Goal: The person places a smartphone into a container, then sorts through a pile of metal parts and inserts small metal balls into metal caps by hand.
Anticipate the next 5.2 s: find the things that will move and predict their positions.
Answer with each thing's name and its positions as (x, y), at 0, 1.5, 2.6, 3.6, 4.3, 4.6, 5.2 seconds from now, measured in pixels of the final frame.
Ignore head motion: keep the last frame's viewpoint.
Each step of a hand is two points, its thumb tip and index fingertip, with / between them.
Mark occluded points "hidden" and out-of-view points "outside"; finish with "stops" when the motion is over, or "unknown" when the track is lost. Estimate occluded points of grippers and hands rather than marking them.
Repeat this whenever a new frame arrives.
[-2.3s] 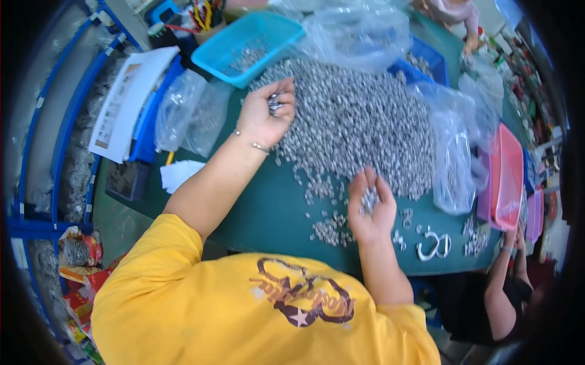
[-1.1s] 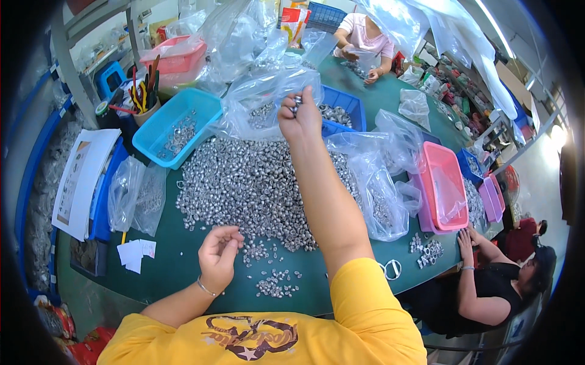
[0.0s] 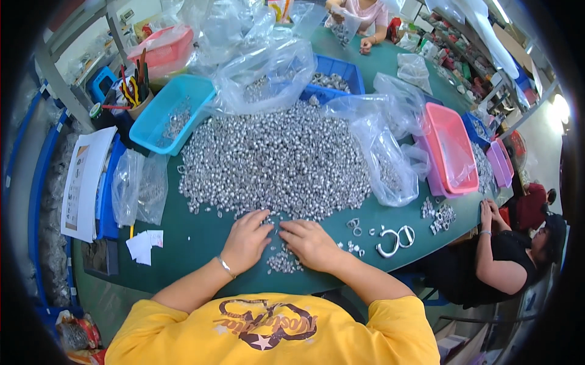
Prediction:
left hand: (268, 244)/(271, 228) (282, 242)/(286, 238) (285, 237)/(289, 234) (299, 248)/(304, 246) (285, 239)/(292, 235) (300, 243)/(300, 240) (304, 245)/(308, 249)
right hand: (291, 248)/(284, 236) (309, 244)/(307, 242) (320, 249)/(318, 245) (315, 255)/(322, 239) (328, 250)/(327, 245) (315, 252)/(315, 248) (325, 245)/(317, 250)

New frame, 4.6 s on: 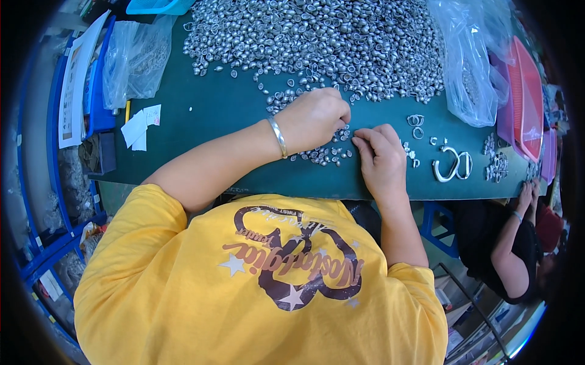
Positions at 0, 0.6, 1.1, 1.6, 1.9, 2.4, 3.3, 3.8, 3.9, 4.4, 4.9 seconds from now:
small silver metal cap: hidden hidden hidden hidden hidden hidden hidden hidden hidden (322, 124) (337, 129)
left hand: (342, 122)/(343, 119) (350, 125)/(355, 133) (313, 91)/(319, 88) (330, 117)/(330, 112) (339, 105)/(342, 115) (329, 109)/(330, 114) (326, 119)/(328, 118) (330, 119)/(327, 121) (315, 94)/(319, 99) (314, 131)/(311, 125) (315, 122)/(316, 120)
right hand: (359, 139)/(361, 134) (378, 134)/(365, 138) (373, 132)/(367, 135) (354, 123)/(354, 121) (370, 133)/(363, 130) (362, 137)/(358, 135) (349, 143)/(351, 139) (345, 135)/(346, 129) (353, 133)/(352, 133) (330, 125)/(331, 121) (342, 127)/(341, 127)

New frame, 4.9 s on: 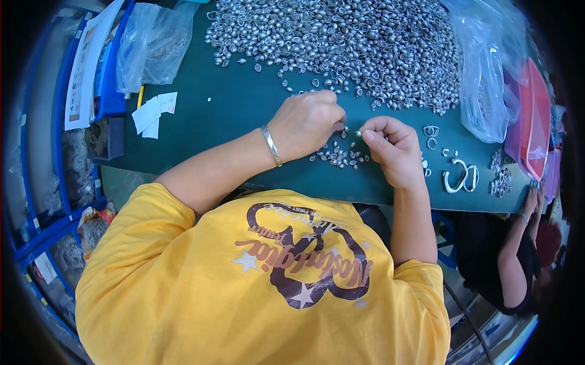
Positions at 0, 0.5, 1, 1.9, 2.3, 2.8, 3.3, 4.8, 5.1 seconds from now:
small silver metal cap: hidden hidden hidden (342, 131) (365, 135) hidden hidden hidden hidden
left hand: (336, 124)/(337, 122) (318, 75)/(326, 84) (334, 112)/(332, 111) (322, 101)/(329, 108) (326, 107)/(332, 112) (344, 125)/(341, 120) (348, 115)/(351, 121) (346, 159)/(346, 151) (345, 159)/(346, 151)
right hand: (364, 132)/(362, 132) (362, 129)/(361, 131) (350, 132)/(352, 127) (351, 137)/(350, 132) (370, 136)/(367, 139) (359, 146)/(358, 143) (357, 146)/(359, 144) (404, 150)/(393, 151) (405, 144)/(395, 152)

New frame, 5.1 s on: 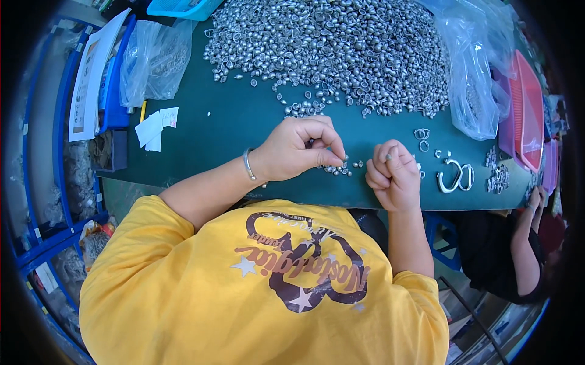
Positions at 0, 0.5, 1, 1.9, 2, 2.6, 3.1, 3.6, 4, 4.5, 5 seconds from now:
small silver metal cap: hidden hidden hidden hidden hidden (360, 141) (337, 139) hidden hidden hidden hidden
left hand: (337, 165)/(338, 158) (342, 144)/(345, 138) (359, 158)/(359, 153) (305, 59)/(305, 53) (345, 132)/(349, 129) (354, 132)/(360, 142) (339, 127)/(347, 132) (336, 163)/(339, 159) (344, 156)/(347, 150) (349, 151)/(356, 153) (330, 140)/(331, 141)
right hand: (395, 148)/(386, 156) (418, 137)/(409, 146) (368, 168)/(372, 168) (380, 162)/(382, 161) (375, 162)/(377, 161) (367, 170)/(366, 167) (365, 168)/(365, 162) (365, 166)/(366, 166) (380, 156)/(373, 151) (361, 174)/(362, 173) (355, 178)/(356, 172)

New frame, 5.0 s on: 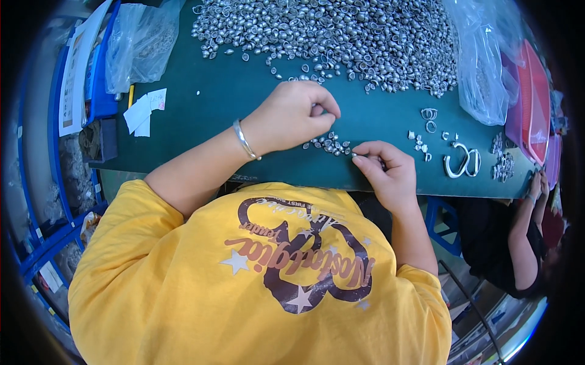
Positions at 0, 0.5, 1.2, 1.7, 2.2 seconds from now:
small silver metal cap: hidden hidden (339, 116) (349, 129) (337, 122)
left hand: (329, 117)/(331, 118) (328, 134)/(327, 130) (333, 114)/(342, 114) (341, 128)/(344, 129) (328, 119)/(336, 121)
right hand: (357, 159)/(358, 153) (377, 151)/(371, 155) (356, 139)/(353, 135) (357, 134)/(360, 125) (351, 139)/(351, 136)

